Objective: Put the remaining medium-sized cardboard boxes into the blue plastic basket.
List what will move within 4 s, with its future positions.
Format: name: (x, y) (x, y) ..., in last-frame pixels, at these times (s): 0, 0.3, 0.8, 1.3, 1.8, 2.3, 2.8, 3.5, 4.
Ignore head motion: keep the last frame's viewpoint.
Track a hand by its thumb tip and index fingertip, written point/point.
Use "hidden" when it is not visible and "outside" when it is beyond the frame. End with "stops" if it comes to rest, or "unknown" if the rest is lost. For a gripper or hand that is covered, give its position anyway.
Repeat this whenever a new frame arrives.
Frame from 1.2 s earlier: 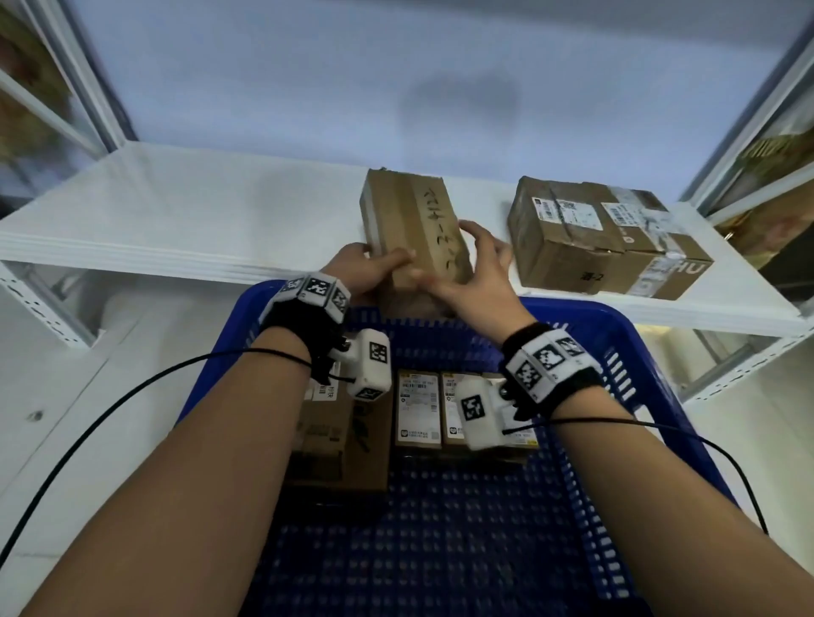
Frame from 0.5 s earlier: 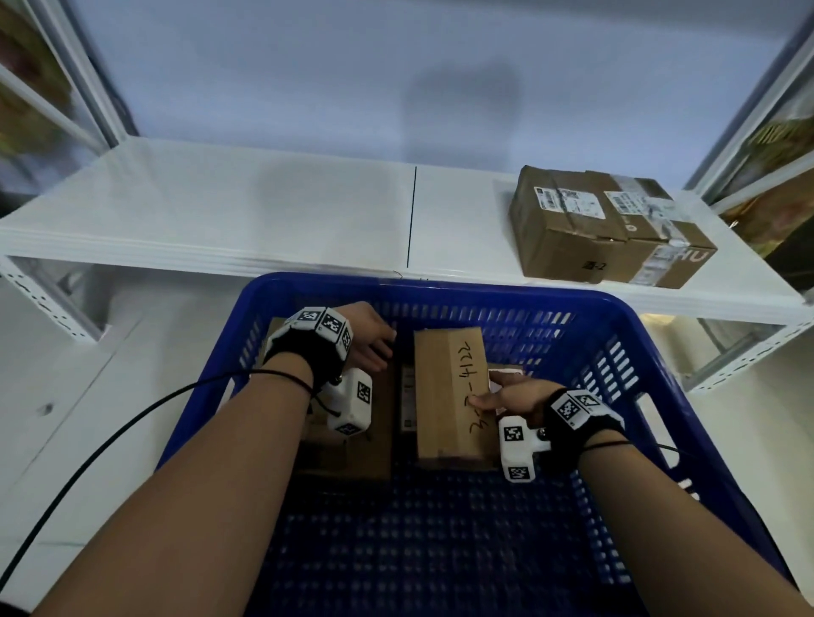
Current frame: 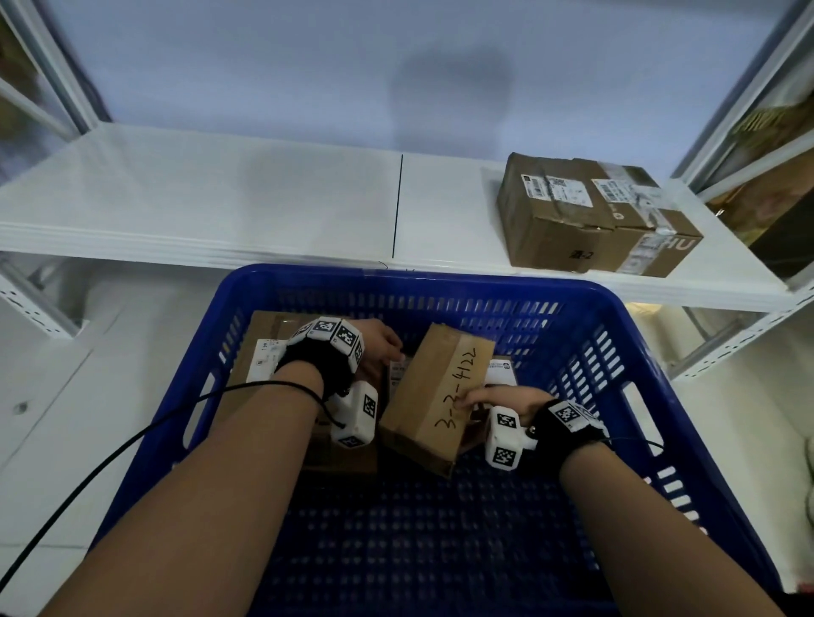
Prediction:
cardboard box with handwritten 3-3-4122: (438, 397) (443, 390) (447, 365) (442, 368) (415, 361) stops
plain taped cardboard box with shipping label: (553, 214) (553, 214) (553, 214) (553, 214) (553, 214) (553, 214) (549, 209) (528, 207) (456, 242)
left hand: (404, 359)/(401, 350) (404, 364)/(403, 353) (401, 354)/(390, 351) (397, 358)/(390, 363) (378, 325)/(370, 333) (411, 319)/(400, 323) (402, 252)/(405, 262) (410, 254)/(422, 263) (376, 143)/(381, 195)
right hand: (453, 405)/(449, 406) (453, 408)/(443, 406) (428, 389)/(416, 394) (492, 364)/(502, 376) (458, 376)/(462, 373) (486, 338)/(497, 345) (536, 197)/(585, 188) (515, 196)/(577, 180) (519, 267)/(516, 197)

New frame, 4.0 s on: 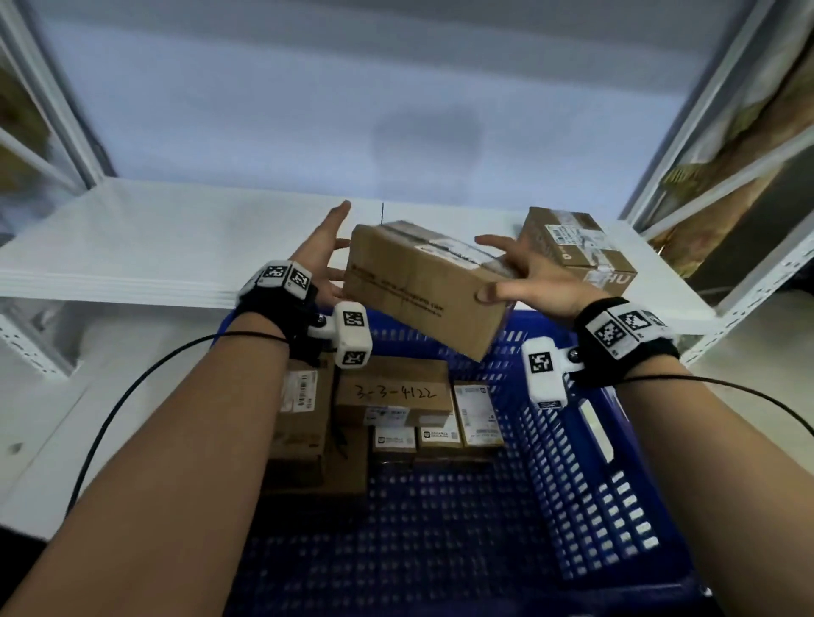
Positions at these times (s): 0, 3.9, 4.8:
plain taped cardboard box with shipping label: (426, 285) (436, 509) (436, 509)
cardboard box printed ZHUANZHUAN: (579, 251) (572, 249) (512, 247)
left hand: (360, 208)/(364, 246) (413, 287)/(404, 299) (414, 262)/(408, 282)
right hand: (477, 304)/(474, 248) (552, 248)/(611, 237) (505, 257)/(557, 241)

